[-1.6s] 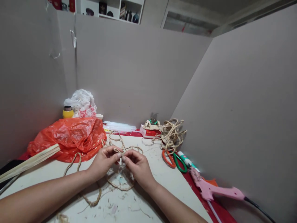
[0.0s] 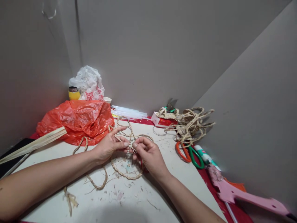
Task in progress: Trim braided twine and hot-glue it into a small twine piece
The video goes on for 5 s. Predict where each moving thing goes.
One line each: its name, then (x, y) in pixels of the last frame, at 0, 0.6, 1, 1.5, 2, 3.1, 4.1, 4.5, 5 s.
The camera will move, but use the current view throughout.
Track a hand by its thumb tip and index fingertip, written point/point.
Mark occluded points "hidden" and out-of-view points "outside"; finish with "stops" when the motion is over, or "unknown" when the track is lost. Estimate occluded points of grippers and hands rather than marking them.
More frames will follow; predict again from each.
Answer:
long braided twine: (131, 146) (123, 147) (122, 146) (122, 147) (122, 147) (126, 143) (128, 133) (125, 139) (129, 141)
small red-handled scissors: (141, 162) (137, 157) (139, 164) (163, 172) (134, 162) (136, 159) (136, 159) (135, 163) (136, 161)
left hand: (166, 142)/(162, 127) (164, 144)/(161, 127) (162, 146)/(160, 127) (163, 147)/(161, 129) (161, 144)/(158, 124) (163, 148)/(161, 122) (161, 137)/(157, 122) (160, 138)/(157, 125) (165, 145)/(163, 131)
right hand: (168, 141)/(170, 144) (186, 164)/(181, 158) (186, 169)/(187, 168) (210, 175)/(219, 183) (173, 161)/(182, 165) (172, 164)/(182, 170) (168, 176)/(175, 183) (171, 168)/(179, 175) (171, 168)/(180, 176)

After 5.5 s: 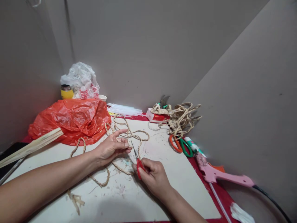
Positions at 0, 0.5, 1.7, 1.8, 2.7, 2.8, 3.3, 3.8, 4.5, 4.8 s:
long braided twine: (128, 140) (127, 140) (130, 136) (131, 135) stops
small red-handled scissors: (138, 161) (140, 161) (140, 152) (144, 150) (150, 157) stops
pink hot glue gun: (216, 175) (216, 175) (216, 175) (216, 175) (216, 175) (188, 159) (207, 158) (199, 160) (183, 159) (188, 161)
left hand: (166, 144)/(163, 129) (165, 143)/(161, 125) (166, 147)/(164, 125) (165, 148)/(165, 127) (165, 150)/(168, 138) stops
right hand: (171, 164)/(182, 174) (173, 163)/(184, 170) (175, 161)/(184, 170) (180, 161)/(186, 167) (215, 161)/(207, 159) (239, 164)/(226, 159) (271, 170)/(260, 163) (253, 163)/(240, 160) (234, 177)/(227, 156) (238, 175)/(230, 159)

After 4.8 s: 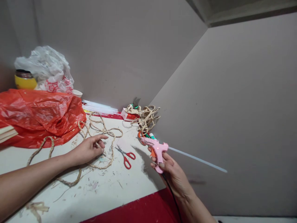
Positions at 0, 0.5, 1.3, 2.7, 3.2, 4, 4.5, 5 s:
long braided twine: (104, 136) (105, 136) (102, 135) (94, 142) (83, 141) (98, 140) (101, 137) (97, 140)
small red-handled scissors: (125, 155) (125, 155) (125, 155) (106, 124) (94, 134) (116, 117) (112, 122) (129, 113)
pink hot glue gun: (158, 150) (161, 152) (173, 160) stops
left hand: (140, 148)/(144, 138) (140, 148)/(144, 138) (140, 148)/(144, 138) (130, 124)/(131, 121) (121, 116)/(125, 117) (132, 125)/(136, 120) (140, 130)/(139, 134) (137, 130)/(137, 133)
right hand: (194, 159)/(190, 148) (200, 164)/(196, 148) (184, 160)/(177, 152) (137, 118)/(140, 126) (127, 127)/(129, 130) (146, 116)/(150, 122) (141, 123)/(146, 125) (159, 107)/(162, 114)

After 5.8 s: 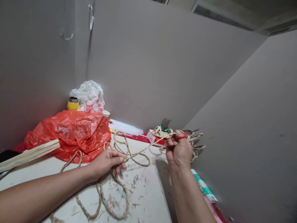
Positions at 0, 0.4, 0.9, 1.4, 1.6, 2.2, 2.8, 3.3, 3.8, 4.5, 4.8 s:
long braided twine: (127, 159) (128, 156) (127, 157) (116, 152) (113, 154) (112, 152) (122, 164) (124, 161) (117, 159) (111, 165) (112, 158)
small red-handled scissors: (180, 136) (183, 136) (190, 140) (164, 136) (149, 139) (119, 152) (137, 143) (138, 141) (138, 143) (126, 160) (125, 160)
left hand: (162, 156)/(162, 159) (162, 157)/(162, 155) (161, 156)/(162, 158) (150, 140)/(149, 140) (148, 139)/(147, 139) (147, 139)/(147, 137) (161, 154)/(161, 152) (161, 160)/(161, 156) (157, 153)/(158, 150) (152, 147)/(153, 138) (153, 147)/(153, 139)
right hand: (209, 127)/(213, 136) (212, 128)/(216, 138) (216, 132)/(219, 140) (191, 130)/(191, 139) (174, 136)/(176, 139) (146, 156)/(149, 147) (164, 139)/(163, 138) (163, 139)/(167, 138) (165, 137)/(167, 143) (157, 151)/(162, 155) (159, 155)/(162, 157)

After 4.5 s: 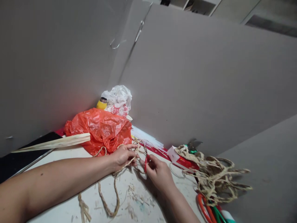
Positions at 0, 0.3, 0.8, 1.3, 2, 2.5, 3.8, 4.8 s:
long braided twine: (133, 159) (136, 153) (138, 150) (138, 151) (138, 149) (140, 149) (137, 143) (147, 156)
small red-handled scissors: (146, 159) (145, 158) (145, 154) (146, 152) (145, 151) (146, 150) (151, 153) (167, 150)
left hand: (174, 153)/(175, 145) (176, 154)/(175, 146) (176, 153)/(172, 148) (176, 152)/(173, 148) (174, 152)/(173, 148) (177, 154)/(175, 148) (175, 146)/(175, 143) (183, 165)/(181, 165)
right hand: (178, 159)/(182, 164) (178, 164)/(181, 166) (178, 165)/(181, 167) (179, 163)/(182, 166) (179, 162)/(181, 165) (180, 161)/(182, 164) (179, 159)/(184, 166) (202, 150)/(196, 152)

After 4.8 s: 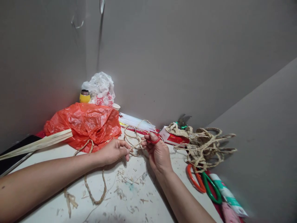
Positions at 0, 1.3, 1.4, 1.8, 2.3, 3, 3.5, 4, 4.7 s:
long braided twine: (132, 149) (134, 147) (134, 147) (132, 147) (131, 148) (136, 148) (126, 138) (122, 141) (123, 141)
small red-handled scissors: (152, 139) (164, 137) (164, 136) (163, 137) (163, 136) (171, 134) (164, 137) (134, 150) (134, 147)
left hand: (169, 150)/(167, 150) (165, 147)/(168, 147) (164, 148)/(168, 146) (165, 148)/(168, 146) (166, 149)/(170, 147) (167, 151)/(170, 150) (161, 135)/(161, 136) (159, 135)/(161, 134) (159, 137)/(161, 133)
right hand: (185, 132)/(182, 135) (197, 130)/(193, 133) (197, 130)/(193, 133) (196, 130)/(192, 134) (193, 130)/(189, 134) (203, 128)/(199, 131) (193, 129)/(189, 136) (169, 149)/(173, 152) (169, 148)/(173, 154)

